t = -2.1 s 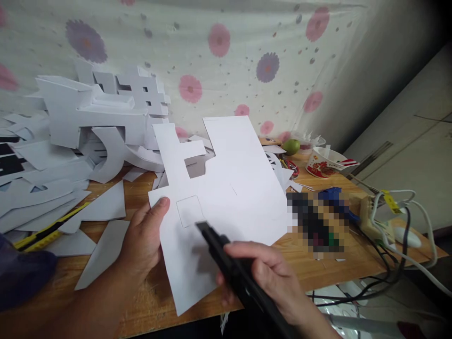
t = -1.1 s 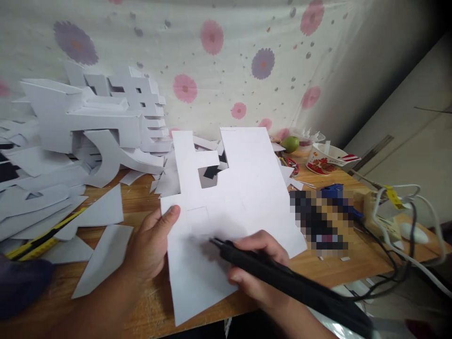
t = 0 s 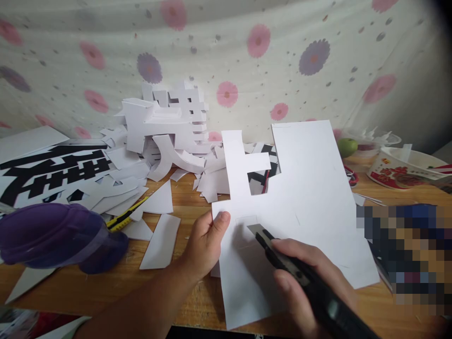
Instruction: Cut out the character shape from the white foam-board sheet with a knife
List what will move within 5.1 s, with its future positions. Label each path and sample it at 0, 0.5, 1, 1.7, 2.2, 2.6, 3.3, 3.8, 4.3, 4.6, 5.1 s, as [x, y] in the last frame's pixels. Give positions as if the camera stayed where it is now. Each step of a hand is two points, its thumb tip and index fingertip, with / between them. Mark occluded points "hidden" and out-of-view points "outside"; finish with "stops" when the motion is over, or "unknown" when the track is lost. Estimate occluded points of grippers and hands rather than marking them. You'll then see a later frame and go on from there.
white foam-board sheet: [285, 217] [286, 216] [287, 216] [286, 218] [285, 216] [286, 215] [285, 216] [285, 214] [284, 217] [283, 218] [269, 207]
black utility knife: [312, 287] [277, 286] [274, 286] [268, 289] [266, 291] [271, 297] [272, 305] [284, 306] [274, 307] [277, 305] [314, 292]
left hand: [227, 211]/[234, 223] [229, 212]/[238, 221] [229, 212]/[240, 214] [228, 214]/[238, 219] [228, 214]/[235, 226] [229, 213]/[234, 225] [228, 214]/[228, 232] [229, 216]/[232, 232] [237, 219]/[239, 216] [240, 223]/[241, 214] [231, 217]/[230, 211]
right hand: [270, 272]/[276, 246] [256, 266]/[258, 240] [253, 264]/[253, 240] [255, 265]/[251, 244] [254, 267]/[248, 248] [259, 273]/[250, 253] [259, 282]/[250, 265] [262, 286]/[258, 269] [255, 280]/[255, 269] [260, 274]/[254, 265] [286, 267]/[284, 250]

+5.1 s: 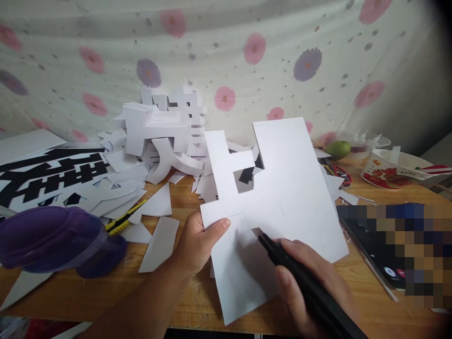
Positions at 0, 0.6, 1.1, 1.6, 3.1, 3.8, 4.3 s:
white foam-board sheet: [267, 208] [277, 216] [277, 216] [277, 214] [272, 211] stops
black utility knife: [309, 287] [305, 280] [298, 282] [309, 297] [332, 305] [329, 279] [326, 274]
left hand: [230, 218]/[229, 212] [235, 223]/[235, 217] [234, 225]/[237, 219] [234, 222]/[236, 216] [231, 219]/[228, 216] [228, 217]/[228, 208] [230, 220]/[229, 211]
right hand: [283, 265]/[281, 248] [272, 249]/[273, 233] [269, 245]/[269, 231] [273, 256]/[269, 244] [293, 278]/[294, 257] [269, 276]/[265, 260] [263, 264]/[266, 252]

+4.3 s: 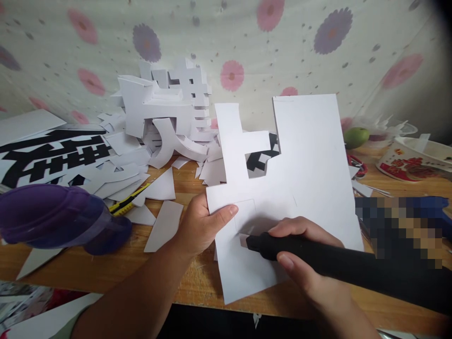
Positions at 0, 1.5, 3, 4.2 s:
white foam-board sheet: [282, 195] [286, 195] [278, 194] [297, 211]
black utility knife: [344, 265] [348, 273] [384, 258] [345, 259]
left hand: [236, 206]/[234, 196] [242, 219]/[241, 204] [237, 213]/[237, 201] [246, 226]/[252, 215]
right hand: [271, 251]/[274, 239] [273, 247]/[278, 239] [352, 250]/[328, 237] [272, 233]/[280, 225]

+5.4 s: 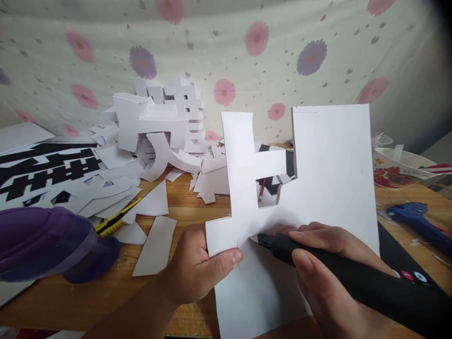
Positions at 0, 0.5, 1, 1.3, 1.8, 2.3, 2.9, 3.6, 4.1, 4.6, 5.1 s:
white foam-board sheet: [292, 227] [277, 216] [278, 214] [280, 211] [281, 213] [281, 214] [282, 214] [283, 211] [272, 204] stops
black utility knife: [346, 280] [380, 255] [354, 274] [350, 275] [343, 273] [343, 273] [342, 279] [338, 283] [370, 278] [349, 294] [335, 295]
left hand: [237, 249]/[233, 257] [234, 231]/[237, 227] [232, 227]/[231, 221] [233, 226]/[233, 219] [236, 228]/[237, 221] [233, 228]/[235, 219] [233, 232]/[234, 224] [233, 227]/[234, 219] [224, 215]/[226, 209] [223, 213]/[225, 201] [229, 215]/[226, 205]
right hand: [290, 250]/[292, 240] [372, 250]/[340, 238] [295, 251]/[306, 227] [292, 245]/[304, 226] [287, 243]/[289, 231] [286, 244]/[283, 232] [294, 252]/[280, 234] [288, 257]/[294, 240] [335, 257]/[338, 244] [314, 268]/[313, 255] [300, 274]/[303, 253]

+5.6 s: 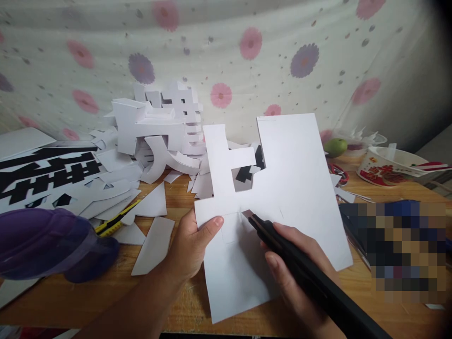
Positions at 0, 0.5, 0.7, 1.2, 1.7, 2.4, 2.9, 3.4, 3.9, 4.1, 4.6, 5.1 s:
white foam-board sheet: [268, 208] [263, 210] [263, 209] [271, 214] [270, 214] [270, 212] [270, 213] [269, 212] [276, 214] [278, 213] [271, 211] [270, 211]
black utility knife: [311, 276] [333, 284] [333, 281] [322, 279] [301, 274] [292, 282] [293, 289] [291, 297] [290, 298] [289, 298] [298, 282] [291, 280]
left hand: [223, 216]/[221, 205] [224, 213]/[219, 200] [236, 225]/[224, 199] [235, 224]/[233, 215] [235, 226]/[233, 215] [229, 221]/[232, 214] [230, 222]/[232, 210] [228, 221]/[230, 212] [232, 223]/[234, 210] [231, 224]/[235, 214] [232, 221]/[232, 209] [231, 221]/[231, 210]
right hand: [269, 252]/[273, 229] [282, 267]/[286, 229] [280, 267]/[286, 228] [278, 251]/[284, 232] [271, 254]/[272, 236] [264, 256]/[266, 238] [264, 262]/[265, 243] [268, 271]/[267, 255] [281, 282]/[277, 267] [283, 284]/[281, 270] [268, 256]/[269, 242] [265, 254]/[264, 240]

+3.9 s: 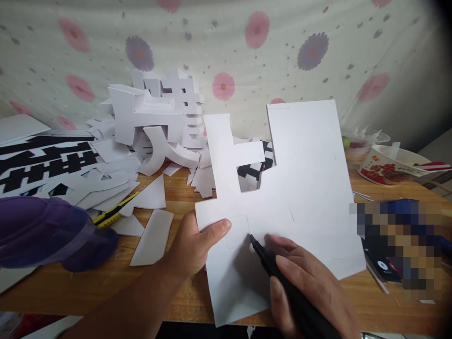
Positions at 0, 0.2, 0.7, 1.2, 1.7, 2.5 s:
black utility knife: [290, 292] [289, 292] [298, 277] [292, 275] [285, 275] [291, 280]
right hand: [280, 276]/[278, 262] [282, 278]/[282, 265] [268, 251]/[271, 236] [265, 248]/[266, 235] [261, 244]/[264, 230] [266, 251]/[267, 239]

